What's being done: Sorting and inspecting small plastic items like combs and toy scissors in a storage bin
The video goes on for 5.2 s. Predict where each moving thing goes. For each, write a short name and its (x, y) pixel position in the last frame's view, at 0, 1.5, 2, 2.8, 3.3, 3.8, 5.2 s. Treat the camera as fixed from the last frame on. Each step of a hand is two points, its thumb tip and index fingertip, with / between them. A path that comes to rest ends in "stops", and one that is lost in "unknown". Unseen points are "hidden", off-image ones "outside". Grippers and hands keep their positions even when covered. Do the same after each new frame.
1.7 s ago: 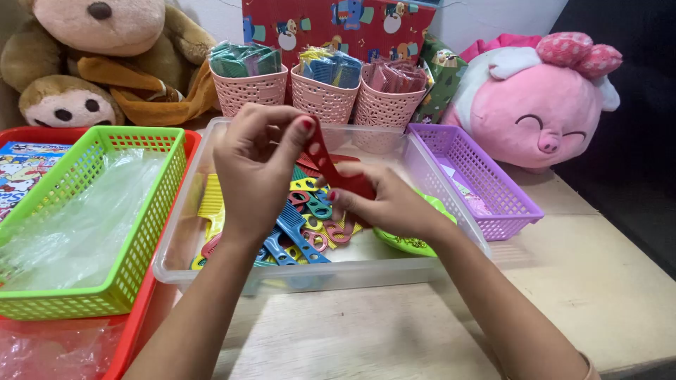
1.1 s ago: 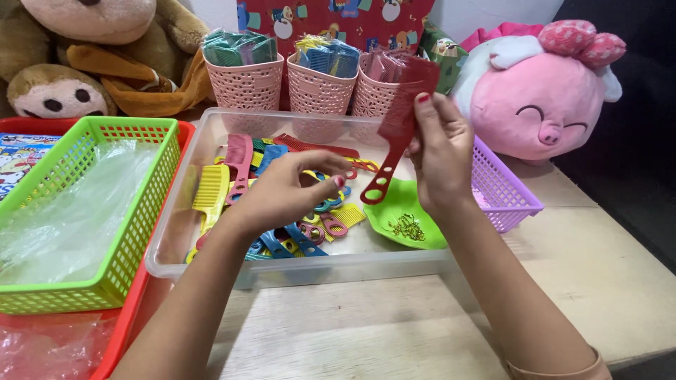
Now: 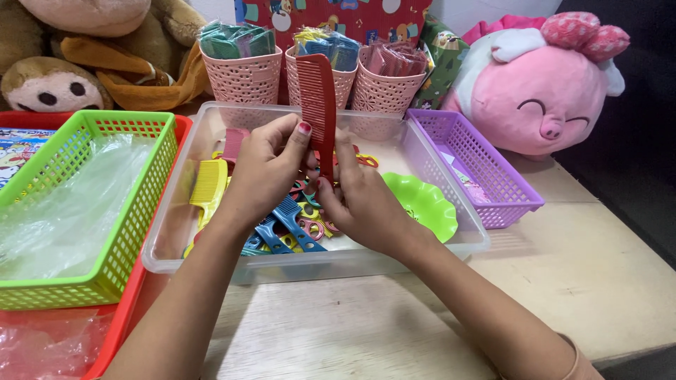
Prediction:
left hand: (311, 121)/(323, 148) (319, 128)/(320, 156) (319, 131)/(322, 154) (335, 143)/(304, 116) (312, 149)/(320, 136) (310, 150)/(317, 141) (314, 145)/(320, 112)
right hand: (322, 182)/(325, 127) (325, 185)/(325, 145) (325, 186)/(325, 147) (333, 179)/(333, 126) (321, 185)/(320, 120) (321, 187)/(316, 121) (320, 187)/(324, 116)

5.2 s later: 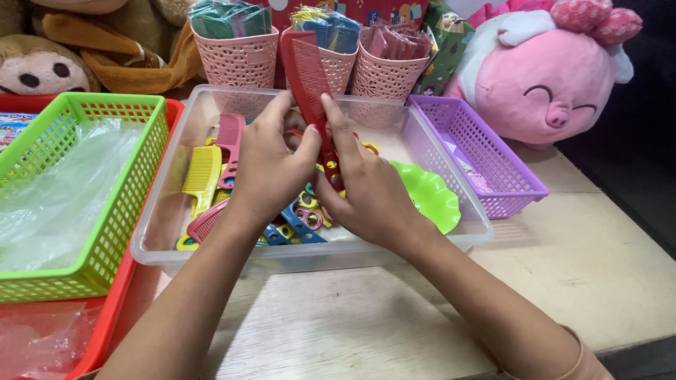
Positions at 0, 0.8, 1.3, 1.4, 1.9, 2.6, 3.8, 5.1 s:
left hand: (313, 131)/(319, 95) (319, 135)/(303, 57) (321, 132)/(329, 122) (322, 131)/(327, 124) (323, 124)/(285, 40) (323, 130)/(280, 41) (319, 125)/(285, 53) (306, 125)/(323, 118)
right hand: (319, 175)/(324, 99) (329, 164)/(328, 116) (321, 174)/(321, 128) (320, 174)/(325, 126) (323, 168)/(338, 91) (318, 169)/(333, 98) (321, 167)/(322, 112) (325, 166)/(328, 107)

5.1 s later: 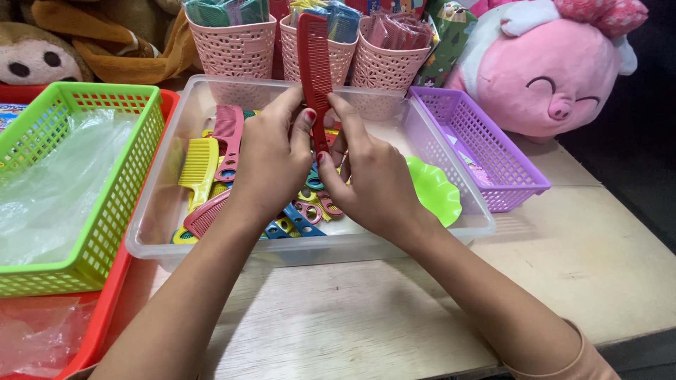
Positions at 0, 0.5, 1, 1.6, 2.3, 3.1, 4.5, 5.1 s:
red plastic comb: (319, 101) (308, 97) (333, 111) (341, 123) (327, 115) (314, 97) (315, 119) (314, 121)
left hand: (306, 116)/(323, 108) (294, 111)/(304, 109) (317, 122)/(332, 116) (339, 140)/(351, 109) (331, 132)/(339, 88) (332, 112)/(339, 121) (332, 121)/(335, 175) (331, 123)/(334, 180)
right hand: (325, 158)/(328, 97) (315, 171)/(322, 94) (330, 147)/(367, 66) (337, 156)/(336, 118) (337, 163)/(324, 99) (325, 164)/(329, 105) (322, 176)/(322, 118) (324, 178)/(322, 118)

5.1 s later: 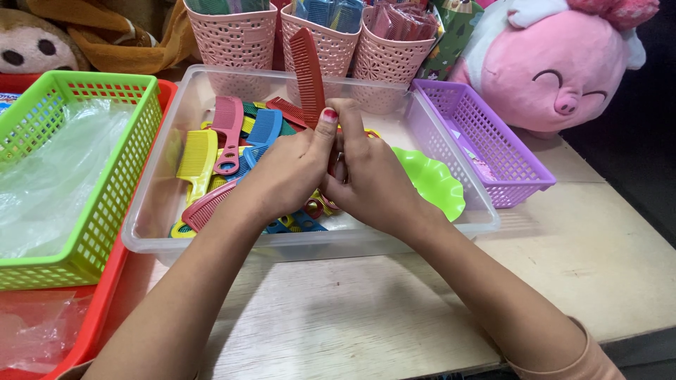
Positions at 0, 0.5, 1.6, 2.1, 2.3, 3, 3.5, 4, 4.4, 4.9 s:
red plastic comb: (315, 113) (321, 106) (343, 90) (341, 94) (346, 90) (332, 103) (327, 102) (327, 106) (323, 94) (328, 95)
left hand: (332, 114)/(335, 174) (345, 118)/(339, 159) (332, 117)/(345, 80) (329, 121)/(343, 91) (330, 112)/(342, 71) (325, 126)/(336, 112) (320, 124)/(332, 120) (323, 126)/(330, 119) (320, 121)/(329, 114) (323, 119)/(311, 59)
right hand: (325, 172)/(323, 109) (332, 156)/(334, 116) (338, 145)/(340, 137) (334, 148)/(339, 142) (333, 147)/(332, 110) (329, 156)/(324, 135) (332, 154)/(320, 122) (330, 158)/(325, 137) (325, 152)/(318, 115) (332, 136)/(341, 132)

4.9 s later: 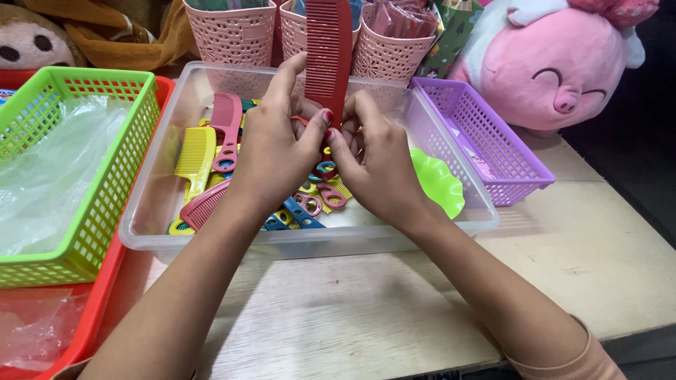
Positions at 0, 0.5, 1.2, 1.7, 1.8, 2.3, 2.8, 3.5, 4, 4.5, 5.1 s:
red plastic comb: (327, 93) (338, 88) (299, 128) (316, 108) (319, 111) (340, 113) (337, 122) (339, 122) (340, 123) (339, 126) (337, 109)
left hand: (323, 116)/(311, 56) (329, 111)/(334, 70) outside (286, 95)/(299, 105) (289, 99)/(304, 89) (324, 75)/(336, 85) (323, 77)/(343, 87) (326, 78)/(346, 92) (323, 81)/(342, 99) (327, 82)/(338, 109) (316, 69)/(334, 85)
right hand: (332, 134)/(341, 130) (331, 131)/(341, 124) (304, 161)/(324, 157) (323, 140)/(329, 70) (324, 148)/(341, 54) (326, 129)/(379, 24) (322, 136)/(372, 26) (324, 139)/(391, 31) (320, 136)/(377, 27) (324, 135)/(370, 33) (324, 135)/(369, 35)

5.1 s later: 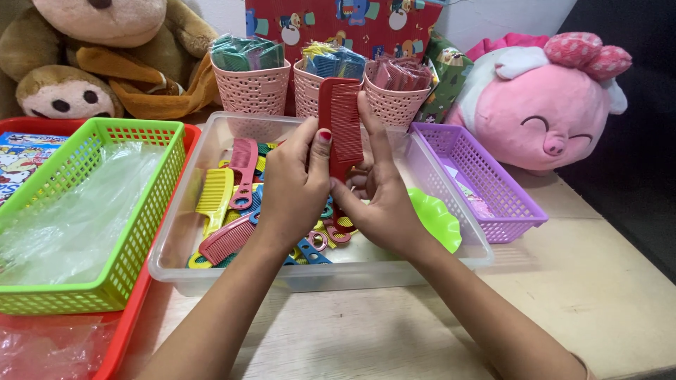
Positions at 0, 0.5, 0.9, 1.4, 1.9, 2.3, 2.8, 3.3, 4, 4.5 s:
red plastic comb: (341, 158) (336, 154) (328, 146) (314, 140) (303, 140) (290, 138) (285, 138) (282, 137) (287, 141) (285, 141)
left hand: (323, 129)/(339, 139) (316, 124)/(333, 136) (309, 122)/(310, 151) (290, 113)/(300, 140) (275, 112)/(288, 142) (263, 111)/(274, 139) (255, 112)/(270, 139) (251, 111)/(269, 136) (258, 113)/(273, 137) (257, 113)/(273, 137)
right hand: (330, 179)/(368, 99) (323, 199)/(357, 102) (314, 207)/(345, 104) (313, 213)/(330, 114) (310, 220)/(323, 123) (306, 225)/(315, 130) (304, 231)/(311, 134) (304, 233)/(309, 136) (302, 236)/(310, 136) (301, 237)/(310, 135)

